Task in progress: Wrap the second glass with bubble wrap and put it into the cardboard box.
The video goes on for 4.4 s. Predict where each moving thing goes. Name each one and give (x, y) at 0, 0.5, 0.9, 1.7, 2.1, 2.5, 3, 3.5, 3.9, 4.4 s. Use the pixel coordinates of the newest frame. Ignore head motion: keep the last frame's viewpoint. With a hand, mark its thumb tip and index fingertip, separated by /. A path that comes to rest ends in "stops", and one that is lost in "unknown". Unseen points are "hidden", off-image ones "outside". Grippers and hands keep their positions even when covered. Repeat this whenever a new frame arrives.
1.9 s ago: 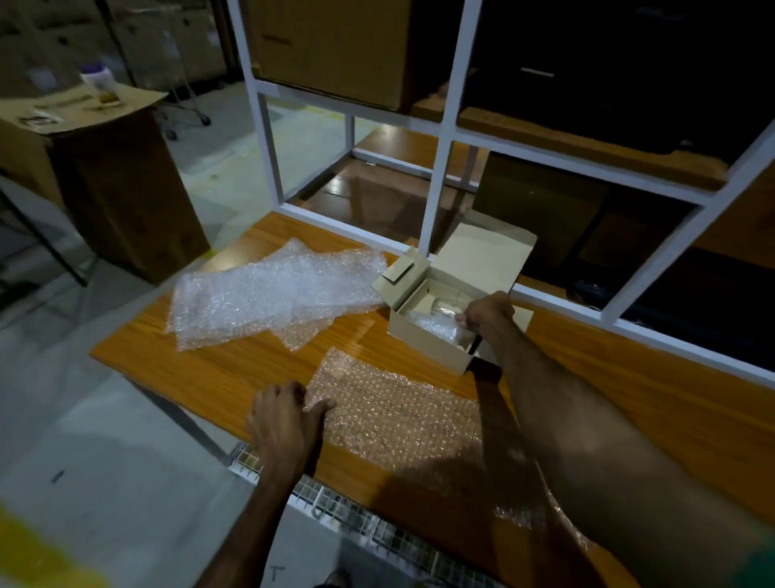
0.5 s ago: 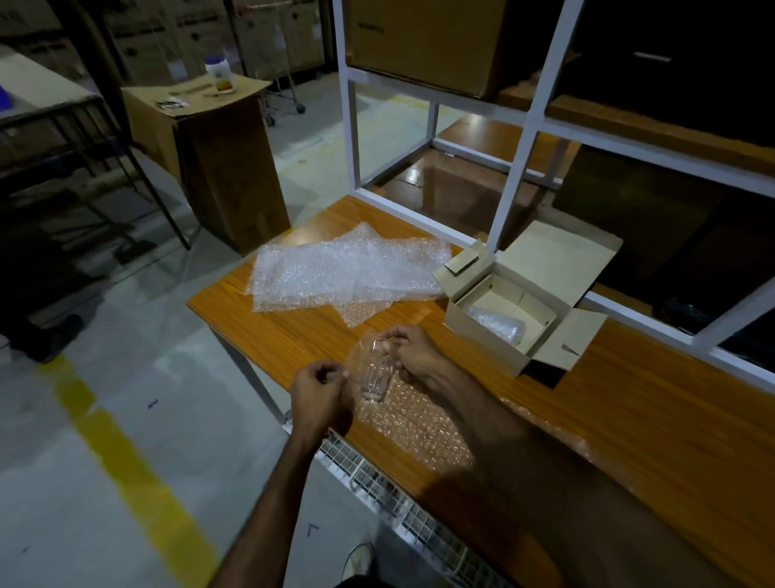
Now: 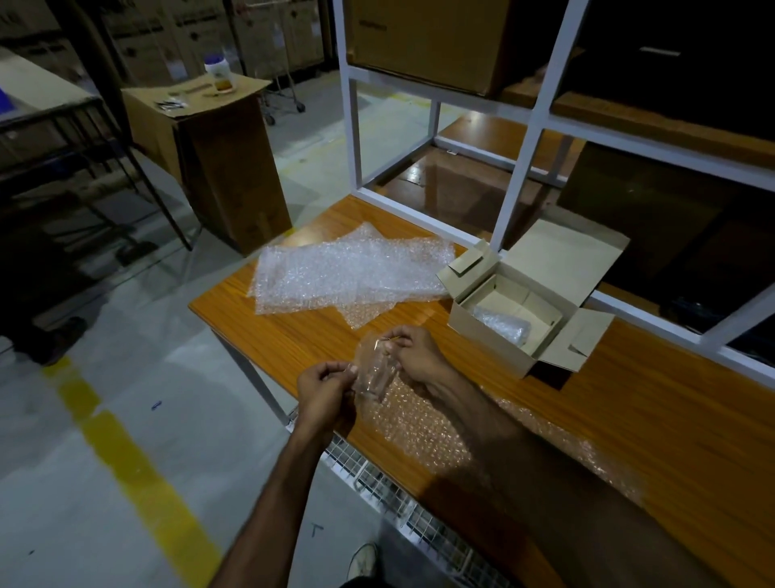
clear drinking glass: (379, 371) (375, 377) (377, 378) (382, 379) (409, 377) (420, 383) (430, 395) (448, 403) (464, 429) (476, 436)
bubble wrap sheet: (438, 430) (437, 432) (437, 434) (447, 435) (458, 448) (475, 463) (483, 461) (542, 458) (561, 481) (540, 458)
left hand: (354, 372)/(353, 374) (348, 376)/(349, 381) (361, 376)/(363, 380) (387, 382)/(364, 368) (418, 378)/(398, 383) (416, 403)/(402, 389) (406, 397)/(412, 390) (450, 421)/(429, 403) (471, 442)/(453, 432) (474, 450)/(461, 434)
right hand: (391, 346)/(384, 340) (387, 356)/(382, 349) (382, 352)/(378, 347) (394, 357)/(395, 351) (440, 407)/(430, 391) (441, 391)/(441, 398) (432, 375)/(455, 401) (471, 406)/(471, 417) (474, 400)/(490, 440) (497, 433)/(506, 460)

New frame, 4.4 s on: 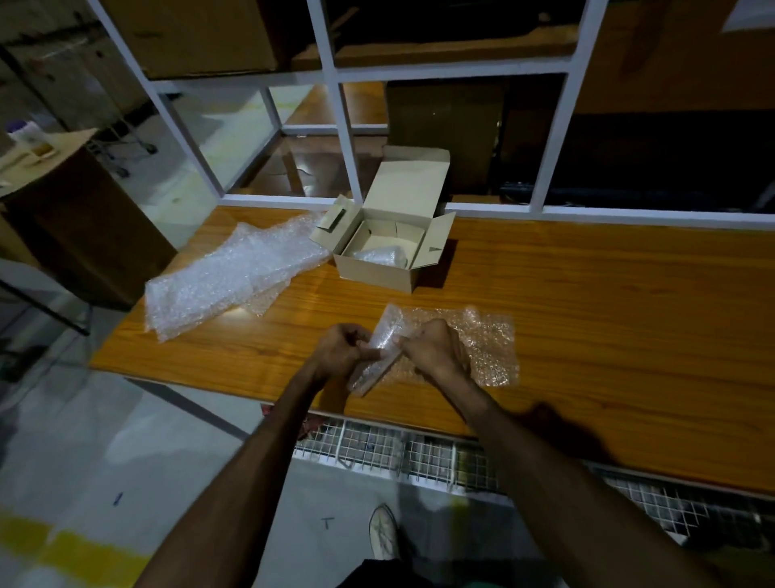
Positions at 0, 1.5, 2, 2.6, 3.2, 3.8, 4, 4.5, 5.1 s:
clear drinking glass: (381, 346) (431, 349) (433, 347) (433, 347) (428, 347) (413, 345) (409, 345) (409, 332) (407, 322)
bubble wrap sheet: (436, 339) (446, 339) (443, 338) (435, 344) (429, 343) (415, 342) (411, 343) (409, 330) (408, 320)
left hand: (382, 355)/(370, 350) (436, 377)/(408, 373) (433, 374)/(406, 375) (432, 374)/(409, 371) (434, 368)/(410, 372) (430, 359)/(407, 367) (426, 356)/(406, 365) (424, 341)/(417, 327) (420, 331)/(416, 309)
right hand: (396, 335)/(410, 352) (459, 369)/(456, 355) (457, 355)/(464, 357) (448, 328)/(456, 321) (423, 335)/(493, 283) (423, 359)/(420, 331) (419, 365)/(416, 336) (415, 338)/(417, 317) (412, 332)/(411, 307)

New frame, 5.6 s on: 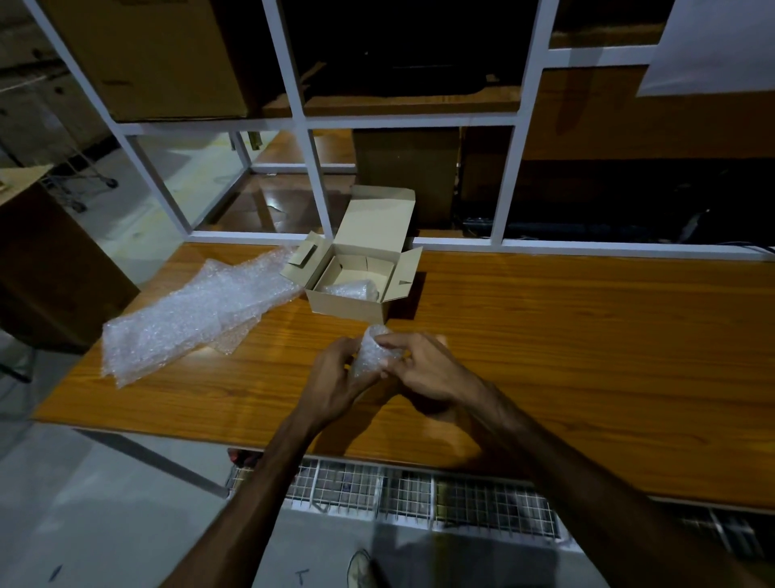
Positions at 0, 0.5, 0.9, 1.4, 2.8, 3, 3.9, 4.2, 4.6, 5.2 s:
clear drinking glass: (373, 353) (371, 354) (374, 342) (378, 341) (358, 322) (354, 313) (347, 255) (348, 240) (350, 251) (351, 261)
bubble wrap sheet: (373, 350) (371, 352) (374, 340) (378, 340) (356, 321) (352, 312) (343, 249) (345, 235) (348, 245) (350, 256)
left hand: (387, 365)/(377, 340) (383, 362)/(378, 343) (390, 348)/(380, 332) (393, 352)/(378, 326) (328, 327)/(338, 332) (325, 310)/(331, 339) (352, 273)/(350, 269) (361, 264)/(363, 268) (341, 259)/(342, 255) (343, 260)/(344, 256)
right hand: (382, 358)/(376, 334) (377, 358)/(370, 356) (380, 345)/(377, 323) (379, 331)/(385, 335) (379, 308)/(378, 316) (370, 303)/(365, 300) (340, 244)/(351, 237) (339, 244)/(347, 218) (347, 255)/(338, 234) (354, 269)/(356, 252)

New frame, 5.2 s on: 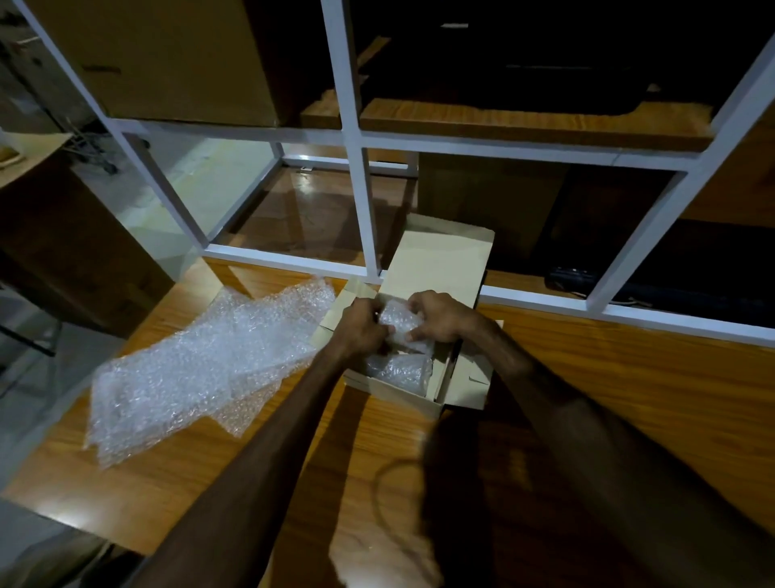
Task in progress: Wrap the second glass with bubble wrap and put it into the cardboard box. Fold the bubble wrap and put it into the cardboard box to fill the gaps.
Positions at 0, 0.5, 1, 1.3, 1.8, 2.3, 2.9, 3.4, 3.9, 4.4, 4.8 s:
bubble wrap sheet: (402, 324) (401, 337) (407, 344) stops
bubble wrap sheet: (213, 364) (213, 364) (213, 364) (213, 364) (213, 364) (220, 359) (219, 362) (213, 365) (307, 440) (403, 515) (419, 524)
left hand: (392, 325)/(394, 317) (378, 334)/(381, 330) (364, 334)/(370, 320) (308, 364)/(309, 358) (224, 411)/(223, 400) (244, 372)/(243, 368) (184, 346)/(195, 338) (142, 389)/(152, 377) (252, 493)/(257, 470) outside outside
right hand: (405, 337)/(408, 308) (413, 352)/(419, 327) (440, 326)/(420, 309) (391, 340)/(384, 330) (323, 386)/(315, 388) (295, 389)/(287, 388) (212, 362)/(226, 301) (237, 371)/(250, 311) (403, 479)/(425, 428) outside/(573, 580) outside

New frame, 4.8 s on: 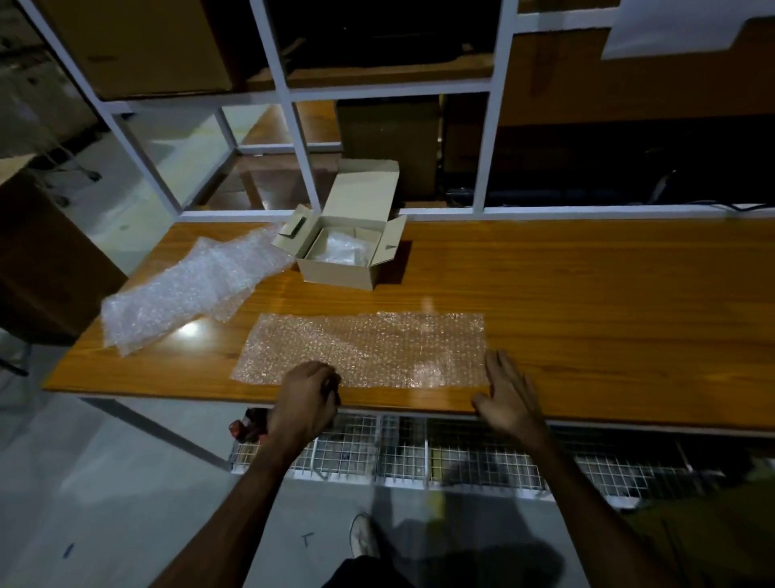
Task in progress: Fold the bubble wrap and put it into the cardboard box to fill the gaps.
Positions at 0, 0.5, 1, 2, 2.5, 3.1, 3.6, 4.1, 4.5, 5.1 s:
bubble wrap sheet: (363, 350) (363, 350) (363, 350) (363, 350) (364, 347) (364, 347) (394, 340) (420, 343) stops
left hand: (328, 388)/(334, 389) (367, 351)/(368, 331) (317, 333)/(304, 308) (291, 331)/(273, 326) (262, 368)/(241, 374) (255, 373)/(248, 367) (368, 336)/(363, 317) (460, 365)/(471, 354) (439, 360)/(449, 349) (401, 349)/(397, 321)
right hand: (473, 390)/(489, 346) (366, 344)/(367, 314) (388, 339)/(406, 318) (440, 333)/(462, 309) (473, 368)/(477, 360) (479, 367)/(482, 375) (481, 372)/(472, 364) (479, 376)/(481, 364) (499, 366)/(491, 363) (422, 347)/(433, 322)

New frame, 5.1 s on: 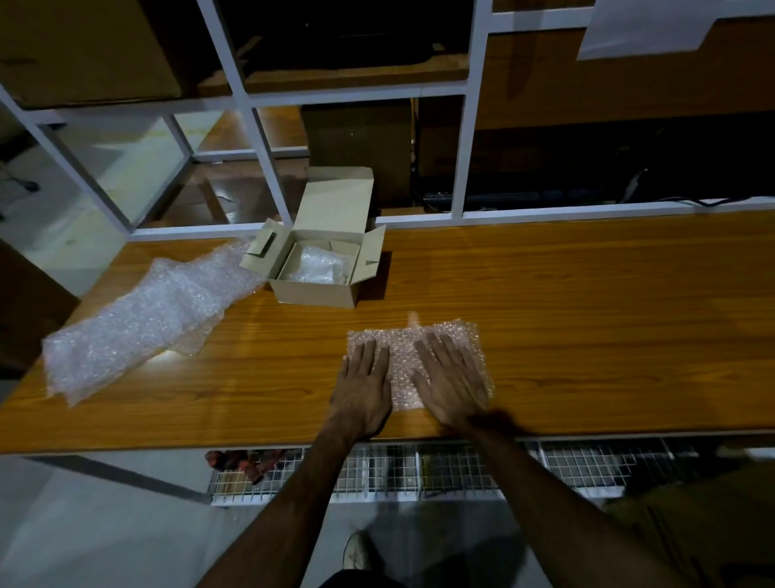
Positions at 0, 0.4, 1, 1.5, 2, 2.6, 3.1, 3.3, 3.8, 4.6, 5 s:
bubble wrap sheet: (412, 365) (412, 365) (414, 366) (417, 364) (450, 336) (456, 353) (448, 360) (448, 360) (457, 363) (406, 328) (385, 326)
left hand: (390, 372)/(383, 341) (388, 373)/(378, 342) (363, 379)/(346, 385) (357, 374)/(358, 380) (473, 353)/(470, 345) (459, 374)/(454, 354) (459, 377)/(427, 339) (455, 379)/(411, 347) (436, 369)/(427, 365) (395, 356)/(393, 319) (368, 341)/(365, 316)
right hand: (412, 368)/(420, 339) (453, 357)/(464, 328) (476, 365)/(487, 353) (470, 368)/(487, 379) (475, 367)/(491, 386) (482, 368)/(476, 353) (466, 352)/(464, 325) (468, 348)/(467, 321) (470, 369)/(477, 312) (427, 342)/(423, 311) (404, 332)/(399, 311)

